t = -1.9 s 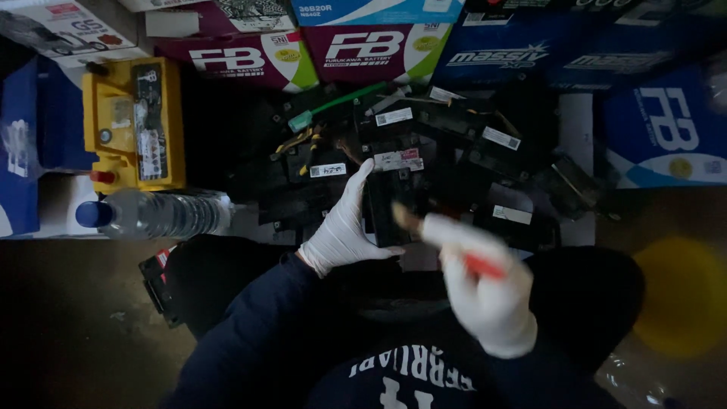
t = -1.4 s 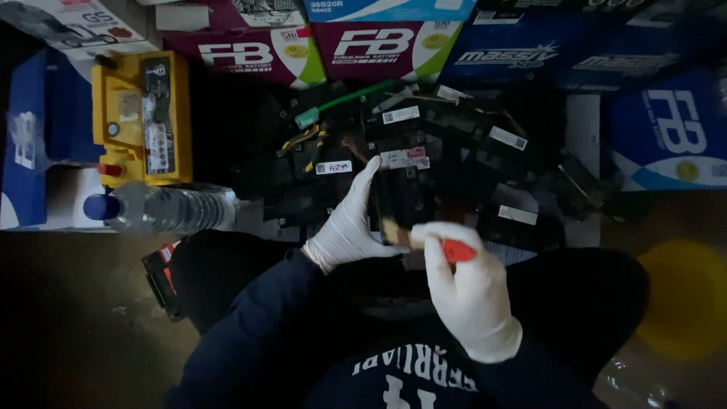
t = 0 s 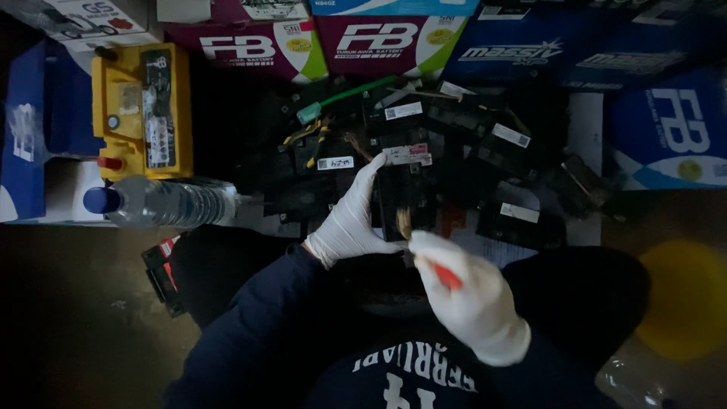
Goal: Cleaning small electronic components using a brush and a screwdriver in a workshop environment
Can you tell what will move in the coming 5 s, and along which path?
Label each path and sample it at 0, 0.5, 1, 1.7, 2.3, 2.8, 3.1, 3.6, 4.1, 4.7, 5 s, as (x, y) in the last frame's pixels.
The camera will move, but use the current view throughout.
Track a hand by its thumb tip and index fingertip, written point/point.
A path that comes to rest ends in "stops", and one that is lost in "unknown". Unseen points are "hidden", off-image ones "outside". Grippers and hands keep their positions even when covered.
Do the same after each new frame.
wooden paintbrush with red-tipped handle: (428, 250) (456, 223) (520, 193) (502, 181) (448, 290) (429, 273) (400, 266) (391, 271) (408, 263) (394, 272) (406, 284)
small black battery with worn blue label: (401, 202) (402, 201) (374, 182) (369, 202) (379, 187) (378, 187) (383, 181) (388, 181) (389, 182) stops
left hand: (408, 245)/(382, 155) (411, 248)/(386, 154) (376, 220)/(355, 134) (337, 218)/(348, 209) (371, 184)/(376, 155) (371, 175)/(365, 152) (381, 180)/(371, 151) (395, 183)/(383, 155) (399, 184)/(389, 156) stops
right hand: (419, 259)/(424, 238) (442, 232)/(437, 221) (548, 188)/(533, 190) (511, 188)/(498, 183) (429, 316)/(440, 308) (415, 300)/(410, 293) (388, 285)/(398, 298) (398, 271)/(405, 314) (408, 271)/(412, 303) (387, 292)/(389, 303) (393, 299)/(398, 314)

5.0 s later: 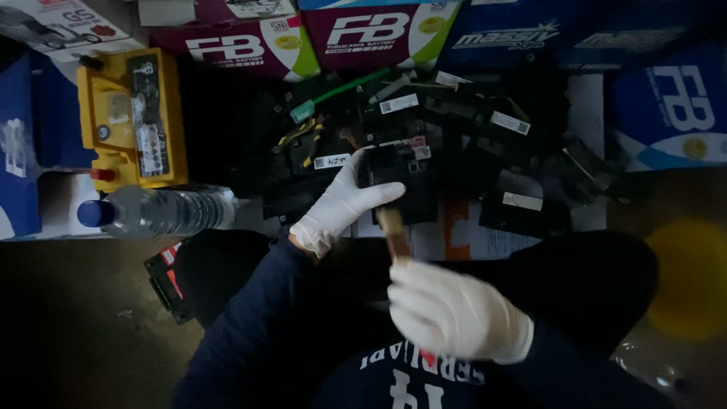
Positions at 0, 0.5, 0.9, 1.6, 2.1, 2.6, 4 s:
wooden paintbrush with red-tipped handle: (409, 284) (444, 267) (466, 240) (472, 134) (438, 134) (450, 139) (450, 139)
small black battery with worn blue label: (393, 178) (393, 180) (394, 180) (361, 184) (370, 181) (503, 238) outside
left hand: (399, 185)/(385, 150) (401, 186)/(385, 149) (407, 196)/(382, 150) (365, 194)/(349, 138) (375, 212)/(348, 135) (598, 304)/(549, 189) outside/(726, 346)
right hand: (398, 298)/(403, 312) (449, 292)/(440, 285) (474, 229)/(463, 230) (502, 122)/(515, 125) (466, 140)/(498, 133) (573, 292)/(544, 262) outside

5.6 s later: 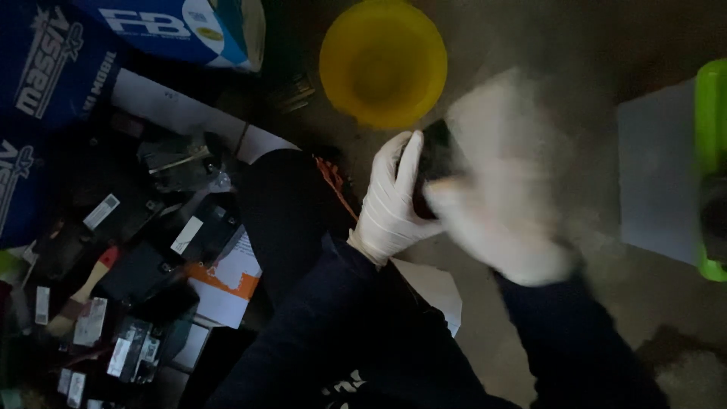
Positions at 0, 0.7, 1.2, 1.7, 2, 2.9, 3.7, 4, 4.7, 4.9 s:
wooden paintbrush with red-tipped handle: (84, 291) (84, 291) (84, 291) (84, 291) (84, 291) (75, 285) (48, 326) (84, 344) (48, 361) (39, 340)
small black battery with worn blue label: (435, 168) (434, 179) (430, 215) (223, 280) (122, 338) (70, 407) (79, 408) outside (85, 396) (84, 391)
left hand: (449, 204)/(420, 135) (456, 214)/(437, 147) (437, 238)/(433, 195) (183, 360)/(164, 315) (110, 393)/(69, 362) outside outside outside (109, 408)/(53, 407) (105, 405)/(58, 402)
right hand: (492, 179)/(497, 170) (443, 202)/(464, 127) (424, 219)/(431, 174) (240, 296)/(225, 270) (169, 332)/(170, 287) (48, 314)/(61, 286) (31, 358)/(18, 335) (68, 366)/(58, 348) (41, 384)/(18, 364) (29, 377)/(4, 314)

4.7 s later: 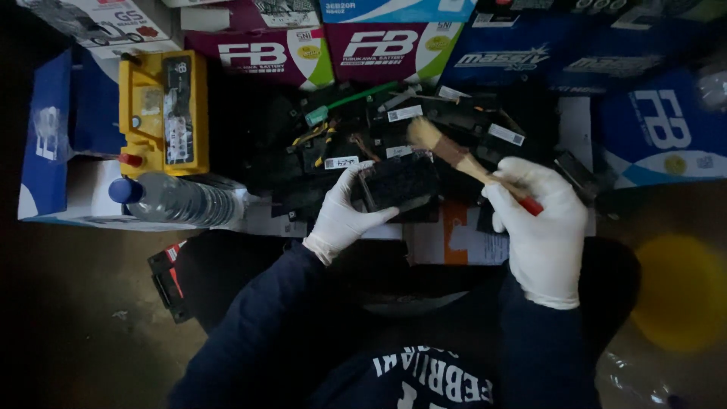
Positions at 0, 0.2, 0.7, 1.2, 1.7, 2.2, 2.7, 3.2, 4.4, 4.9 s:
wooden paintbrush with red-tipped handle: (477, 170) (489, 158) (494, 168) (496, 171) (493, 181) (492, 173) (510, 168) (441, 165) (429, 175) (457, 188)
left hand: (395, 209)/(376, 164) (392, 203)/(372, 163) (384, 189)/(364, 161) (389, 187)/(375, 175) (391, 188)/(380, 169) (395, 189)/(381, 168) (391, 189)/(382, 171) (391, 200)/(378, 173) (383, 196)/(370, 167) (384, 175)/(372, 163)
right hand: (494, 185)/(505, 165) (504, 177)/(537, 142) (532, 158)/(528, 151) (511, 166)/(522, 158) (498, 177)/(506, 176) (510, 172)/(520, 168) (539, 165)/(533, 162) (457, 161)/(469, 150) (440, 169)/(445, 165) (464, 183)/(469, 178)

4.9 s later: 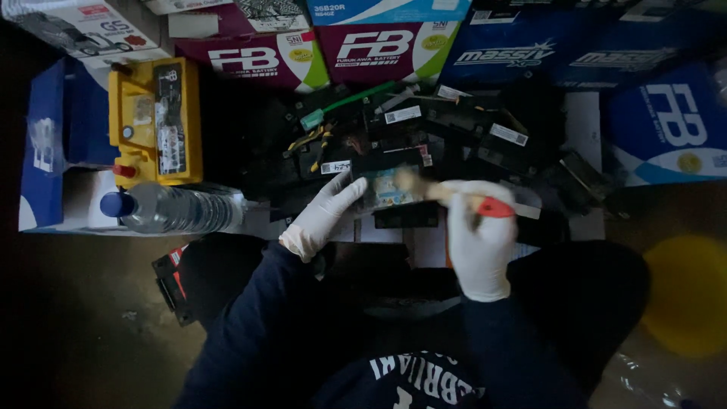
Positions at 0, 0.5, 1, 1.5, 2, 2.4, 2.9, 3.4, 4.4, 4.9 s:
wooden paintbrush with red-tipped handle: (453, 195) (409, 212) (386, 232) (426, 217) (429, 201) (429, 200) (430, 200) (432, 200) (436, 198) (437, 197)
left hand: (378, 182)/(367, 168) (375, 163)/(368, 163) (383, 170)/(377, 166) (368, 169)/(363, 166) (362, 170)/(358, 168) (368, 166)/(357, 166) (378, 162)/(366, 163) (362, 168)/(353, 168) (372, 165)/(364, 165) (381, 164)/(368, 166)
right hand: (460, 190)/(465, 186) (411, 204)/(417, 202) (392, 252)/(384, 234) (433, 217)/(438, 200) (440, 199)/(445, 181) (439, 193)/(443, 179) (438, 192)/(445, 179) (440, 192)/(446, 180) (448, 190)/(452, 176) (447, 188)/(452, 177)

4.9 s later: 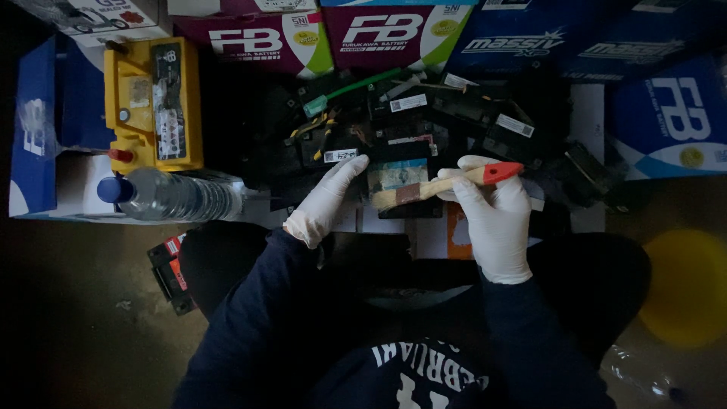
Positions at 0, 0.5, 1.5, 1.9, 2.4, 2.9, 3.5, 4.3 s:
wooden paintbrush with red-tipped handle: (445, 185) (448, 184) (452, 184) (457, 183) stops
left hand: (391, 151)/(374, 154) (380, 153)/(365, 154) (368, 156)/(359, 155) (371, 156)/(362, 155) (367, 155)/(357, 155) (379, 154)/(369, 152) (380, 154)/(366, 154) (384, 152)/(370, 153)
right hand: (456, 176)/(461, 165) (462, 174)/(465, 163) (464, 174)/(469, 163) (472, 171)/(475, 160) stops

